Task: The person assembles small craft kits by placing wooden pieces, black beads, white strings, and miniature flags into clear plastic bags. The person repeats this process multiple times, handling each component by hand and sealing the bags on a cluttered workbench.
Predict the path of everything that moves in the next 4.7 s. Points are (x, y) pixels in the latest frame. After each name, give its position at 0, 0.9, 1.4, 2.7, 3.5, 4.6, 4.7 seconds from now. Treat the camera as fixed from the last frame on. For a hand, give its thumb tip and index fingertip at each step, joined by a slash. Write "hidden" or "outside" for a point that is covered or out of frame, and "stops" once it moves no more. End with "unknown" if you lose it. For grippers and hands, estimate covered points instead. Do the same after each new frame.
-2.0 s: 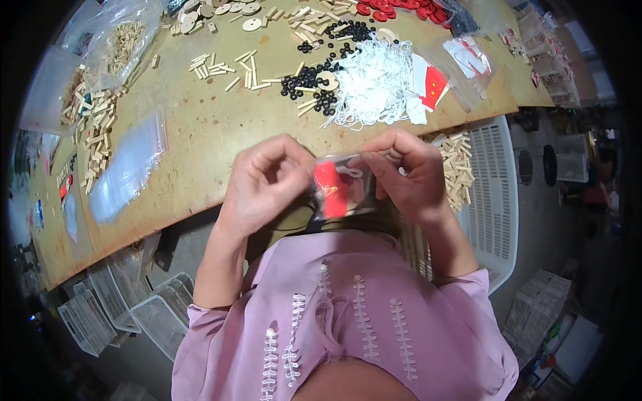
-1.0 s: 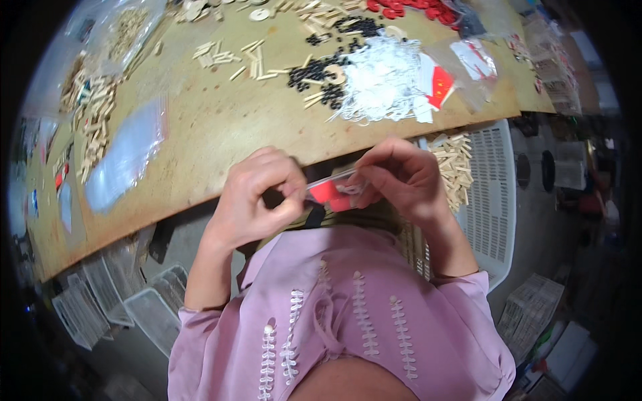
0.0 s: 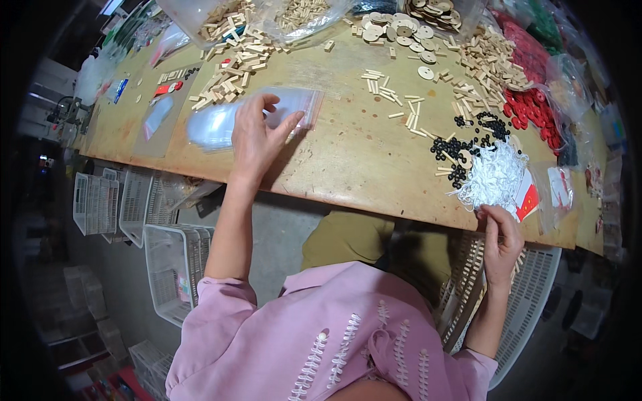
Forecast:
clear zip bag: hidden (415, 200) (424, 188) (386, 192) (403, 167) (388, 165) (391, 165)
bunch of wooden blocks: hidden hidden hidden (253, 56) (409, 171) (394, 181) (397, 181)
left hand: (296, 113)/(282, 113) (397, 203)/(393, 193) (404, 202)/(406, 198) (258, 66)/(264, 64) (396, 124)/(411, 113) (333, 19)/(343, 14) (335, 20)/(343, 16)
right hand: (491, 217)/(486, 209) (417, 213)/(410, 218) (417, 214)/(416, 229) (409, 222)/(403, 216) (417, 198)/(411, 180) (406, 206)/(407, 193) (406, 206)/(407, 193)

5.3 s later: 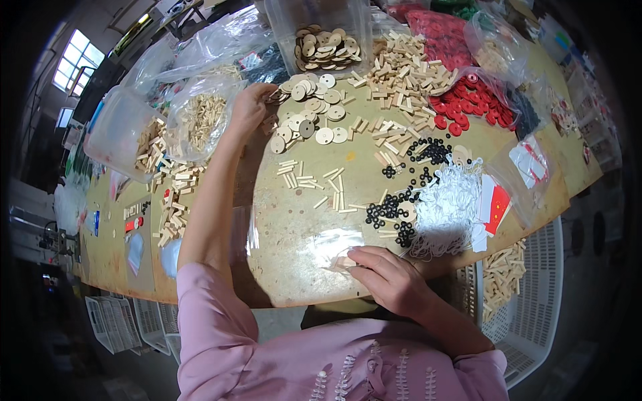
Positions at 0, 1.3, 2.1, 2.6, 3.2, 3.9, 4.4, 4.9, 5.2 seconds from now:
clear zip bag: (334, 251) (340, 251) (332, 287) (334, 289) (358, 288) (355, 289) (349, 285) (364, 282) (377, 275)
bunch of wooden blocks: (344, 263) (349, 260) (340, 283) (333, 299) (362, 302) (361, 306) (355, 302) (366, 302) (378, 296)
bunch of small wooden pegs: (273, 96) (244, 132) (320, 267) hidden hidden hidden hidden hidden hidden
bunch of thin wooden sticks: hidden hidden hidden hidden (294, 172) (293, 188) (355, 292) (370, 293) (382, 286)
left hand: (255, 102)/(274, 87) (244, 136)/(243, 129) (327, 281)/(328, 259) (307, 261)/(309, 248) (283, 177)/(290, 168) (293, 197)/(285, 195) (329, 247)/(327, 246) (322, 133)/(319, 120) (323, 145)/(322, 143)
right hand: (365, 277)/(358, 269) (366, 272)/(359, 268) (358, 290)/(353, 289) (351, 293)/(348, 292) (371, 273)/(369, 272) (363, 273)/(360, 270) (365, 272)/(359, 269) (381, 266)/(377, 264) (393, 261)/(391, 258)

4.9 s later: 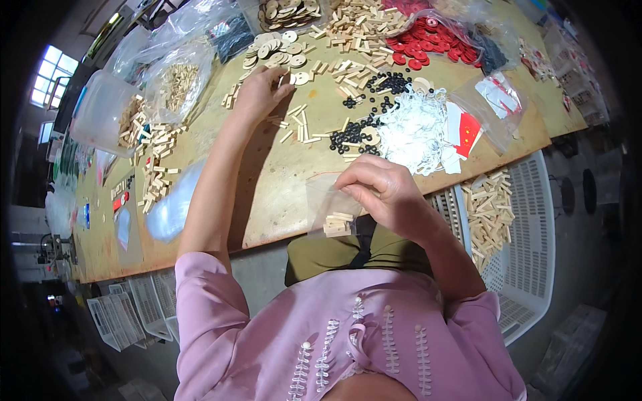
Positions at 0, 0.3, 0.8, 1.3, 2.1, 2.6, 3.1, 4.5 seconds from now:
clear zip bag: (332, 206) (345, 197) (349, 209) (355, 220) (356, 217) (353, 212) (347, 215) (337, 200)
bunch of wooden blocks: (337, 228) (349, 219) (355, 225) (361, 231) (361, 229) (357, 227) (352, 229) (345, 219)
bunch of thin wooden sticks: (340, 217) (351, 208) hidden hidden hidden hidden hidden hidden
round wooden disc: (285, 79) (286, 88) hidden hidden hidden hidden hidden (326, 214)
handful of black beads: hidden hidden hidden (354, 127) (334, 112) (320, 122) (321, 133) hidden
left hand: (287, 83)/(285, 72) (287, 89)/(287, 89) (311, 116)/(312, 111) (349, 134)/(355, 120) (343, 117)/(342, 114) (289, 98)/(335, 102) (301, 121)/(336, 113) (291, 97)/(357, 124)
right hand: (348, 188)/(343, 185) (359, 182)/(356, 177) (363, 207)/(359, 203) (370, 220)/(368, 217) (372, 215)/(372, 211) (375, 205)/(368, 202) (370, 209)/(363, 207) (347, 190)/(344, 186)

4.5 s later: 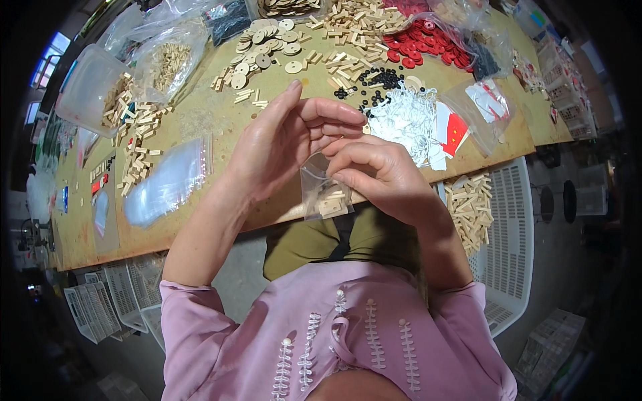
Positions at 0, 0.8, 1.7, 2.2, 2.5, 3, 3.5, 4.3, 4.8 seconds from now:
clear zip bag: (325, 187) (336, 198) (351, 178) (353, 179) (363, 182) (356, 162) (349, 161) (360, 174) (362, 179)
bunch of wooden blocks: (332, 207) (342, 215) (357, 195) (358, 200) (367, 201) (365, 183) hidden hidden hidden
round wooden disc: (314, 199) (329, 207) (342, 181) (344, 184) (355, 185) (347, 170) hidden hidden hidden
pinch of black beads: hidden (341, 94) (356, 147) hidden hidden hidden hidden hidden hidden
bunch of short wooden blocks: hidden hidden hidden (308, 59) (311, 58) (342, 99) (344, 156) hidden hidden
left hand: (288, 79)/(352, 112) (333, 93)/(338, 85) (347, 140)/(354, 134) (313, 63)/(300, 56) (311, 64)/(304, 60) (334, 109)/(342, 90) (331, 132)/(339, 116) (325, 72)/(322, 67) (326, 79)/(333, 69)
right hand: (336, 177)/(333, 173) (358, 197)/(354, 194) (368, 168)/(364, 163) (369, 175)/(368, 169) (379, 174)/(377, 167) (368, 163)/(368, 154) (361, 175)/(358, 167) (373, 186)/(370, 179) (375, 187)/(373, 180)

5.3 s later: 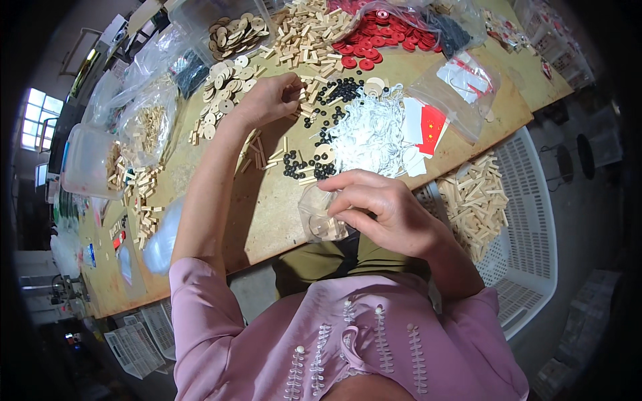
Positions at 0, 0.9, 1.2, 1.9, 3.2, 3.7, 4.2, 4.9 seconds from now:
clear zip bag: (324, 213) (335, 196) (326, 211) (331, 217) (352, 214) (360, 218) (375, 199) (306, 151)
bunch of short wooden blocks: (300, 93) (333, 208) (329, 218) hidden hidden hidden hidden hidden
bunch of short wooden blocks: hidden hidden hidden (289, 109) (333, 86) (334, 78) hidden hidden
left hand: (292, 102)/(297, 88) (309, 191)/(314, 170) (306, 204)/(308, 203) (289, 123)/(285, 119) (331, 94)/(328, 88) (333, 85)/(328, 80) (338, 190)/(341, 178) (294, 153)/(292, 153)
right hand: (341, 215)/(335, 211) (354, 208)/(348, 200) (352, 207)/(342, 202) (357, 210)/(350, 209) (375, 213)/(370, 210) (383, 216)/(378, 213) (406, 196)/(404, 192) (379, 49)/(392, 55)

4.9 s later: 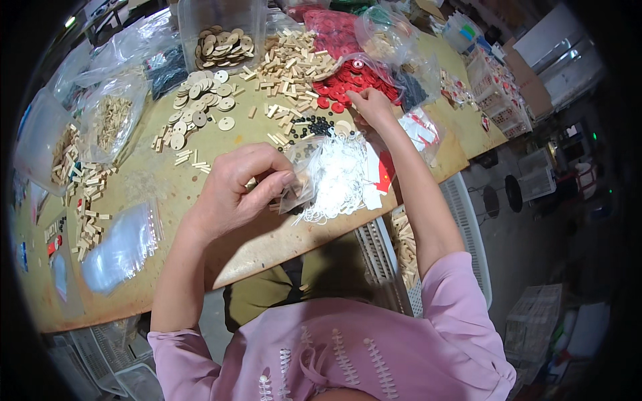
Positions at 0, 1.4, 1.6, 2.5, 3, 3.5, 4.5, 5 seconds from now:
clear zip bag: (299, 176) (279, 166) (285, 168) (283, 170) (283, 171) (280, 171) (286, 186) (283, 190)
red plastic wheel: (352, 98) (281, 157) (285, 162) (287, 169) (287, 170) (282, 171) hidden hidden
miniature red flag: (385, 172) (385, 172) (385, 170) (383, 169) (383, 169) (375, 135) (301, 175) (293, 185)
left hand: (288, 177)/(284, 177) (271, 155)/(265, 153) (272, 160)/(267, 158) (276, 169)/(270, 164) (279, 170)/(274, 166) (274, 162)/(273, 154) (290, 166)/(284, 159) (291, 171)/(286, 163)
right hand: (346, 95)/(355, 101) (388, 179)/(391, 170) (377, 180)/(381, 164) (378, 179)/(378, 172) (379, 173)/(379, 170) (409, 123)/(401, 117) (329, 145)/(316, 146) (313, 161)/(318, 160)

